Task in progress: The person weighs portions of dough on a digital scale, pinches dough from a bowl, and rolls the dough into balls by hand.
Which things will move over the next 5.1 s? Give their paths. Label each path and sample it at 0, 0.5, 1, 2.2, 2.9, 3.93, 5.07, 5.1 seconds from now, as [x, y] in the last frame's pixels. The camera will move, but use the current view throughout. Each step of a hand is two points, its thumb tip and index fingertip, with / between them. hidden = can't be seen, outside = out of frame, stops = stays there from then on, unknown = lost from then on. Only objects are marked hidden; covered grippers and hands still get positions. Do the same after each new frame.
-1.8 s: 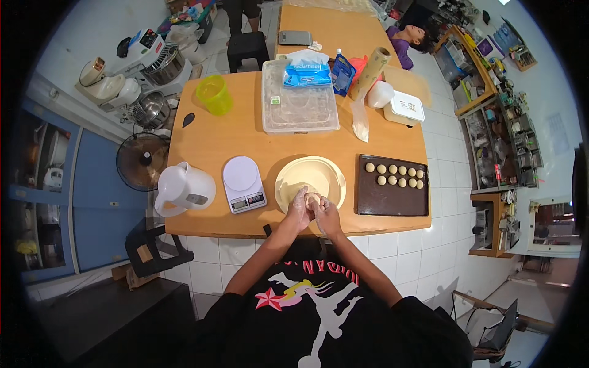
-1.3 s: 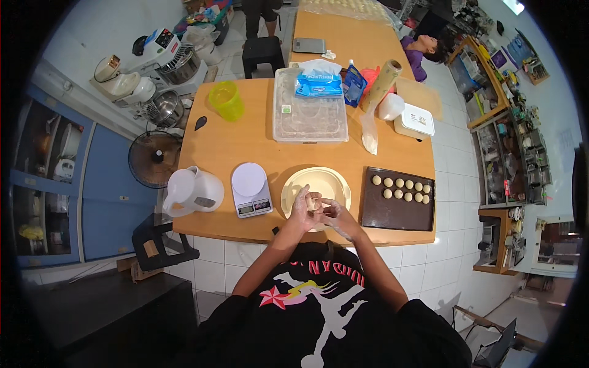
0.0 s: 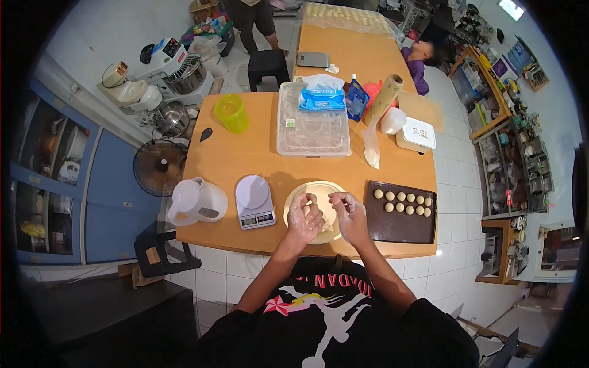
small piece of pale dough: [306, 211] [316, 214] [330, 206] [334, 207] stops
left hand: [306, 196]/[313, 196] [316, 213]/[319, 210] [309, 199]/[323, 202] [319, 200]/[332, 203] [316, 197]/[321, 200] [330, 208]/[330, 203] [322, 207]/[327, 196] [324, 208]/[328, 196]
right hand: [334, 201]/[333, 198] [322, 217]/[324, 207] [349, 203]/[345, 197] [348, 204]/[344, 199] [340, 208]/[335, 205] [347, 203]/[338, 198] [344, 204]/[333, 203] [343, 203]/[334, 203]

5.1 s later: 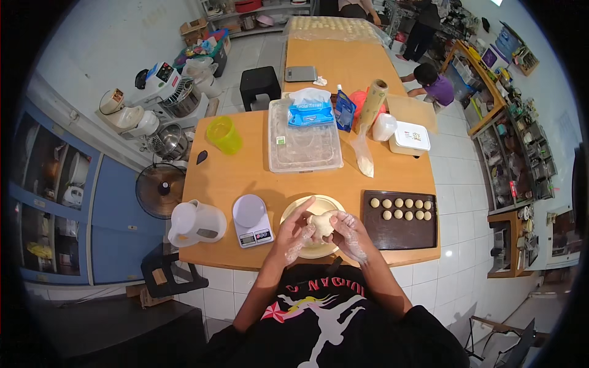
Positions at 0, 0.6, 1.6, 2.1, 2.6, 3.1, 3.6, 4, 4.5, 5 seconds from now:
left hand: [311, 223]/[316, 210] [311, 225]/[308, 214] [309, 222]/[313, 217] [307, 221]/[309, 212] [320, 224]/[319, 213] [317, 230]/[319, 221] [319, 230]/[319, 211] [310, 222]/[312, 213] [309, 219]/[307, 214] [322, 226]/[317, 225]

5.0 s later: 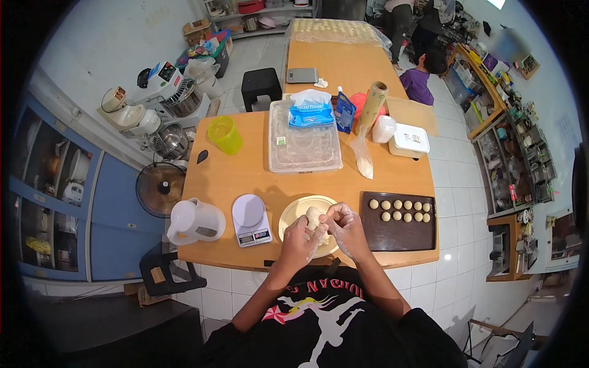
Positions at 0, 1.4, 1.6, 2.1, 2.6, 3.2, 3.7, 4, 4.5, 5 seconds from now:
small piece of pale dough: [315, 217] [315, 229] [313, 226] [318, 221] [312, 223] [302, 226] [304, 225] [306, 224] [308, 222] hidden
left hand: [320, 225]/[316, 224] [305, 229]/[312, 222] [305, 224]/[308, 222] [313, 225]/[314, 219] [296, 211]/[307, 209] [295, 207]/[306, 206] [286, 206]/[311, 198] [285, 214]/[320, 202] [288, 210]/[326, 200] [290, 217]/[319, 205]
right hand: [324, 218]/[323, 215] [325, 217]/[317, 226] [319, 219]/[318, 223] [321, 223]/[322, 220] [317, 225]/[317, 226] [322, 228]/[320, 206] [297, 239]/[292, 214] [296, 235]/[295, 212] [301, 231]/[305, 202] [293, 234]/[299, 205]

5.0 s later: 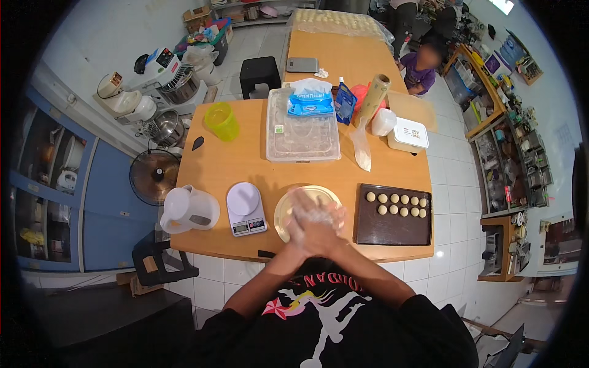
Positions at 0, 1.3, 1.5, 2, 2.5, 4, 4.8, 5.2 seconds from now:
left hand: [287, 206]/[318, 195] [295, 205]/[328, 204] [287, 201]/[325, 198] [304, 197]/[333, 194] [296, 194]/[330, 189] unknown
right hand: [290, 224]/[297, 195] [300, 214]/[300, 190] [288, 241]/[282, 214] [298, 223]/[294, 200] [289, 236]/[284, 206] [308, 210]/[309, 189] [310, 209]/[309, 186] [349, 183]/[324, 182]

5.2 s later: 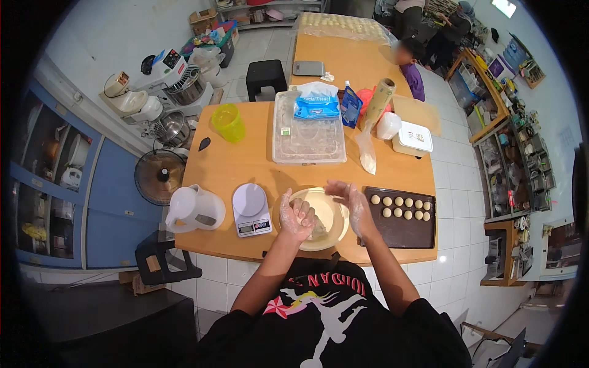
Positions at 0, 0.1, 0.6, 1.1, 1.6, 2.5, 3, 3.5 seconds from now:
left hand: [287, 190]/[294, 214] [289, 190]/[295, 211] [311, 200]/[317, 187] [298, 194]/[318, 186] [306, 202]/[336, 201] [303, 198]/[329, 194] [302, 194]/[333, 192] [305, 196]/[342, 195]
right hand: [354, 184]/[330, 184] [349, 189]/[324, 192] [355, 184]/[334, 183] [306, 217]/[303, 195] [313, 215]/[316, 195] [302, 234]/[289, 213] [309, 213]/[316, 186] [307, 220]/[306, 193]

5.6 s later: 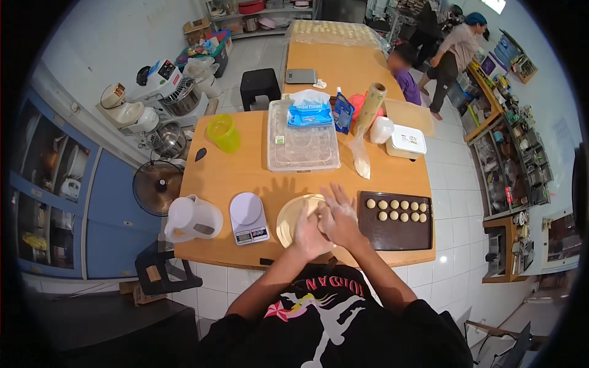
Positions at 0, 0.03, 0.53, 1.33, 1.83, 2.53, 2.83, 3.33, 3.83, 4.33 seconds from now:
small piece of pale dough: hidden hidden hidden hidden hidden [305, 220] [299, 219] [299, 217] [319, 211] [313, 218]
left hand: [297, 198]/[329, 194] [304, 201]/[334, 198] [287, 201]/[326, 197] [292, 197]/[328, 194] [298, 206]/[335, 203] [300, 197]/[312, 197] [297, 204]/[304, 201] [289, 198]/[300, 204] [308, 205]/[322, 198] [312, 218]/[315, 219]
right hand: [313, 218]/[314, 199] [312, 215]/[315, 196] [292, 230]/[292, 208] [307, 224]/[309, 202] [309, 206]/[316, 182] [350, 192]/[330, 194] [347, 197]/[327, 199] [339, 205]/[326, 204] [321, 219]/[324, 206] [317, 225]/[319, 216]

